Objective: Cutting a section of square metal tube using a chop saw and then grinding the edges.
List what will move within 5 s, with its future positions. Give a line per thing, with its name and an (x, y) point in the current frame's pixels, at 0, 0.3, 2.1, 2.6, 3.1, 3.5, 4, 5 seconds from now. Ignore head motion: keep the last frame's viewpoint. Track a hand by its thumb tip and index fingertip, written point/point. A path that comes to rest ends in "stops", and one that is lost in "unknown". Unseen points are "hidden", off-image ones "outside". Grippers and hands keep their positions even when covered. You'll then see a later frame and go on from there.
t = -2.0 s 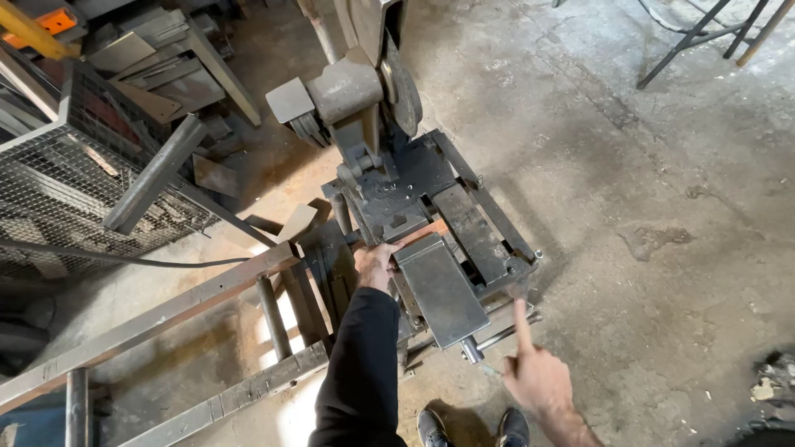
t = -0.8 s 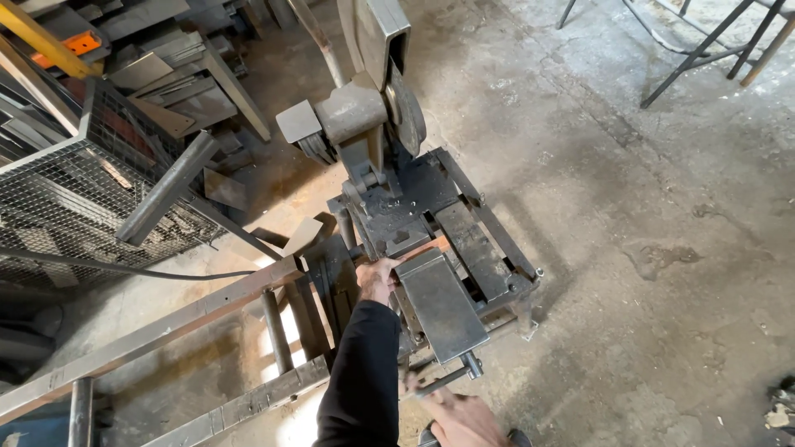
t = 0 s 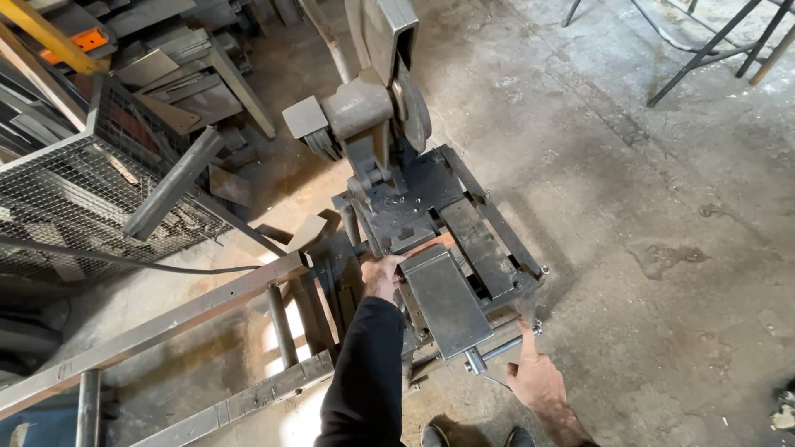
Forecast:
grey chop saw head with lever: (378, 97) (378, 97) (378, 97) (384, 122) (391, 152) (393, 157) (414, 166) (368, 182)
small thin metal tool: (496, 381) (496, 387) hidden hidden (649, 352) (640, 382) (629, 370) (696, 360)
left hand: (402, 258)/(393, 267) (403, 257)/(394, 266) (309, 121)/(280, 80) unknown

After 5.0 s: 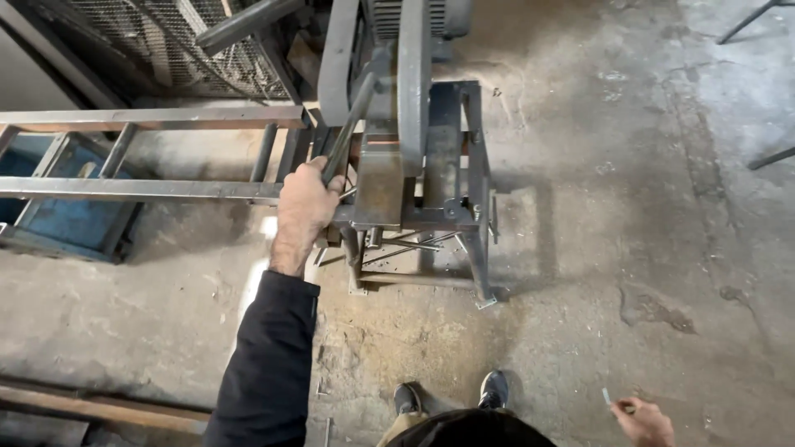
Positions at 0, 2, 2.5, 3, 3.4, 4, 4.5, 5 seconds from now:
small thin metal tool: (612, 401) hidden hidden hidden (569, 294) (542, 264) (529, 266) (545, 265)
left hand: (335, 183)/(331, 172) (326, 192)/(317, 166) (325, 193)/(316, 166) (324, 200)/(315, 173) (322, 208)/(317, 185) (331, 203)/(324, 179) stops

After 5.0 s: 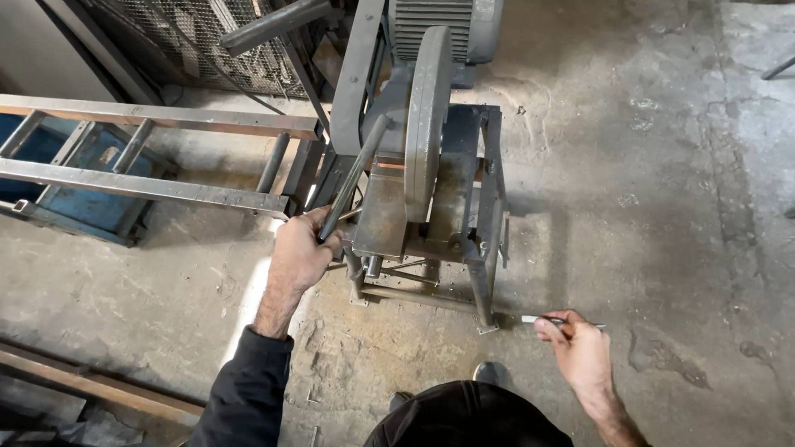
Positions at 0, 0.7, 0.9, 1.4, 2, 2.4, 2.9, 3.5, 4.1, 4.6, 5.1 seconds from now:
grey chop saw head with lever: (416, 112) (428, 107) (430, 110) (439, 115) stops
small thin metal tool: (553, 320) (495, 200) (468, 186) (453, 183) stops
left hand: (334, 240)/(336, 216) (344, 238)/(338, 211) (345, 241)/(339, 215) (344, 254)/(338, 226) (347, 253)/(341, 226) stops
right hand: (541, 323)/(546, 317) (496, 201)/(497, 212) (474, 189)/(468, 197) (458, 184)/(453, 193) stops

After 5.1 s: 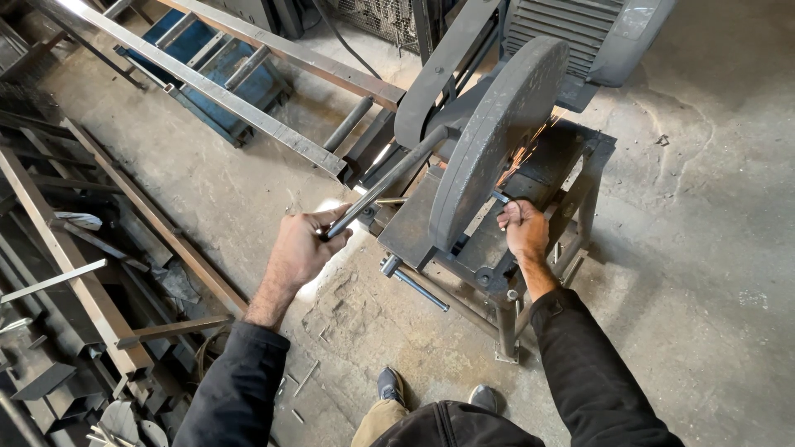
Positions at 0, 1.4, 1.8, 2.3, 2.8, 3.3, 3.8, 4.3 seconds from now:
left hand: (347, 238)/(351, 209) (348, 240)/(349, 213) (347, 242)/(348, 216) (346, 242)/(345, 218) (346, 244)/(348, 223) (343, 250)/(346, 229) stops

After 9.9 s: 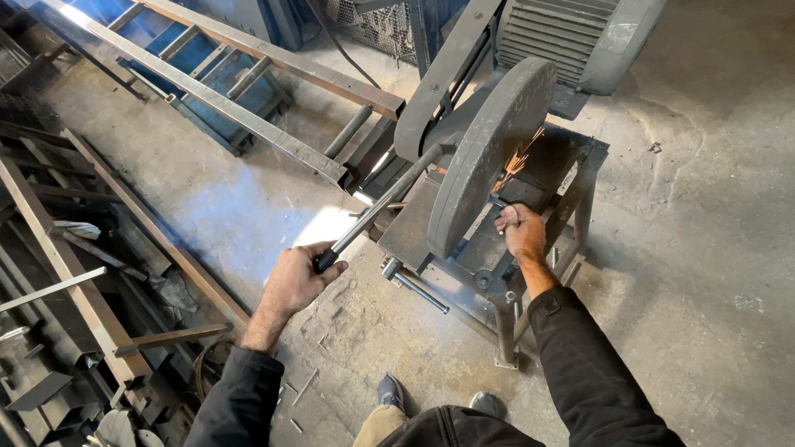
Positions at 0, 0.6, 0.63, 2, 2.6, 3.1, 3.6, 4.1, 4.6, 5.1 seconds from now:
grey chop saw head with lever: (487, 143) (487, 143) (487, 143) (485, 144) (485, 147) (484, 149) (483, 152) (487, 149) outside outside
small thin metal tool: (501, 204) (500, 204) (500, 204) (498, 202) (499, 204) (500, 205) (499, 206) (524, 211) (581, 276) (495, 273)
left hand: (342, 270)/(339, 249) (342, 273)/(340, 251) (343, 273)/(340, 252) (343, 278)/(340, 257) (344, 281)/(341, 259) (344, 282)/(342, 261) (345, 287)/(343, 264) (336, 281)/(338, 248) outside outside
right hand: (508, 209)/(499, 216) (507, 209)/(499, 216) (507, 209)/(498, 216) (506, 209)/(498, 215) (506, 210)/(498, 217) (506, 210)/(497, 218) (505, 211)/(497, 218) (535, 219)/(520, 222) (590, 287)/(578, 287) (498, 280)/(499, 274)

